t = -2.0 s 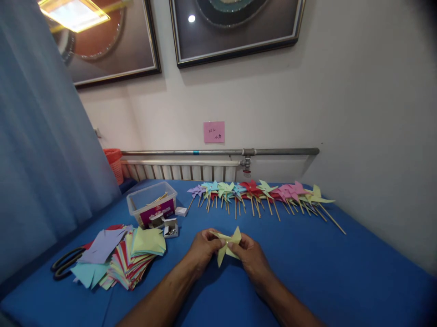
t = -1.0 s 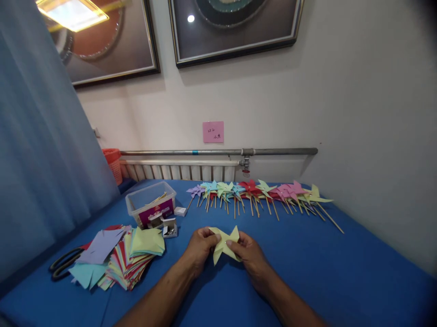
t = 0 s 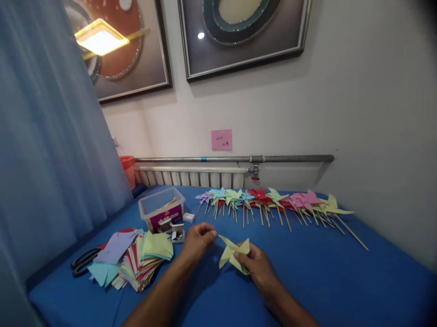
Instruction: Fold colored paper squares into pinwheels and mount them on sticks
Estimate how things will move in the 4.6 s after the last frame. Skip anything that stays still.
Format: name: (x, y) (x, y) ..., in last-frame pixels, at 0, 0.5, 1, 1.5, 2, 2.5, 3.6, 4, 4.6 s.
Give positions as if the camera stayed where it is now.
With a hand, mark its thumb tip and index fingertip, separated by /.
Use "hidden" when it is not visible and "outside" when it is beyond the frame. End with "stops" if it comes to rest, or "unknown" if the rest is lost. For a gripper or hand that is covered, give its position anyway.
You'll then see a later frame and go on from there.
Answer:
yellow paper pinwheel: (235, 253) (231, 253) (232, 253) (241, 245) (241, 244) (235, 249) stops
right hand: (232, 248)/(234, 247) (231, 253)/(231, 250) (232, 252)/(232, 250) (239, 244)/(242, 241) (239, 242)/(242, 240) (234, 246)/(237, 244) (233, 247)/(237, 248) stops

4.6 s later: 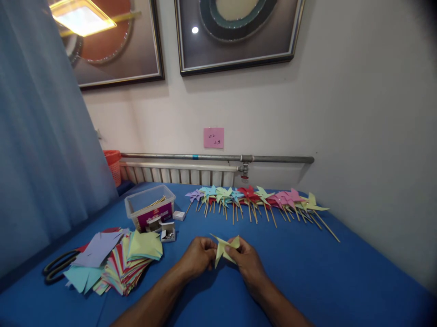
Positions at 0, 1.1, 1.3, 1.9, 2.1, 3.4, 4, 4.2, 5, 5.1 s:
yellow paper pinwheel: (225, 248) (225, 247) (225, 247) (225, 248) (225, 247) (229, 222) stops
left hand: (219, 252)/(219, 255) (216, 253)/(218, 255) (217, 253)/(218, 256) (216, 253)/(219, 257) (217, 253)/(218, 256) (212, 244)/(210, 247) stops
right hand: (224, 245)/(227, 246) (224, 245)/(227, 247) (225, 245)/(227, 247) (225, 244)/(227, 246) (225, 244)/(227, 245) (239, 230)/(237, 228) (232, 235)/(230, 232) (244, 229)/(245, 221) (227, 241)/(223, 234) (228, 239)/(224, 236)

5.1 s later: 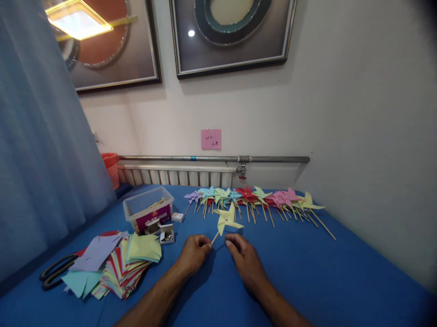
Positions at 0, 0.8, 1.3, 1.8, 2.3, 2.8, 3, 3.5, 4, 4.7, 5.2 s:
right hand: (227, 240)/(223, 236) (228, 240)/(226, 240) (234, 237)/(232, 229) (234, 230)/(233, 239) (231, 234)/(235, 245) (231, 233)/(235, 249) (237, 229)/(236, 243) (231, 239)/(233, 240) (234, 235)/(234, 230) (244, 229)/(244, 225) (245, 227)/(246, 224)

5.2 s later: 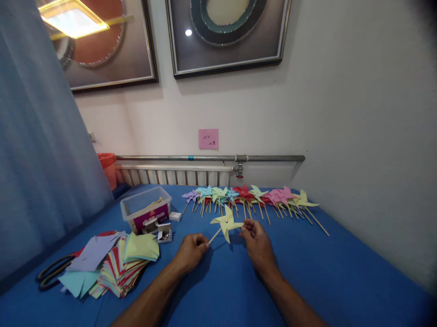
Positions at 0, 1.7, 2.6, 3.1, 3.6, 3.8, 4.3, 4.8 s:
yellow paper pinwheel: (227, 223) hidden (268, 194) stops
wooden stick: (214, 236) hidden (271, 206) stops
left hand: (209, 244)/(208, 248) (218, 248)/(220, 241) (217, 252)/(221, 250) (215, 250)/(218, 249) (180, 248)/(182, 252) (150, 248)/(148, 238) (138, 254)/(139, 250) (137, 248)/(140, 248)

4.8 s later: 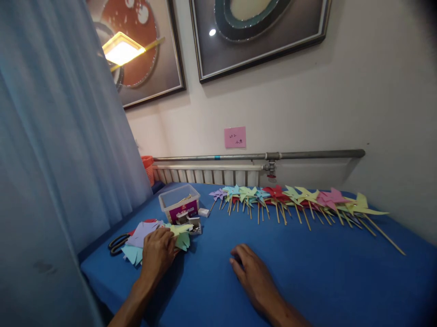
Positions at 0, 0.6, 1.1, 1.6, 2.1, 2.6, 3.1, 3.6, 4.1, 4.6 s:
yellow paper square: (179, 231) (249, 232) (248, 238) (248, 239) (247, 240) (247, 239) (246, 240) (245, 240) (248, 244) (248, 245)
left hand: (173, 236)/(175, 236) (241, 224)/(236, 232) (238, 226)/(236, 236) (245, 235)/(239, 239) (244, 236)/(239, 242) (244, 232)/(237, 240) (246, 237)/(240, 241) (245, 238)/(236, 241) (246, 242)/(239, 245) (246, 243)/(238, 245)
right hand: (232, 258)/(230, 259) (255, 228)/(244, 226) (248, 233)/(246, 232) (250, 231)/(245, 233) (250, 232)/(245, 236) (245, 237)/(244, 235) (245, 238)/(244, 235) (244, 239)/(243, 236) (256, 226)/(245, 230) (252, 231)/(247, 231)

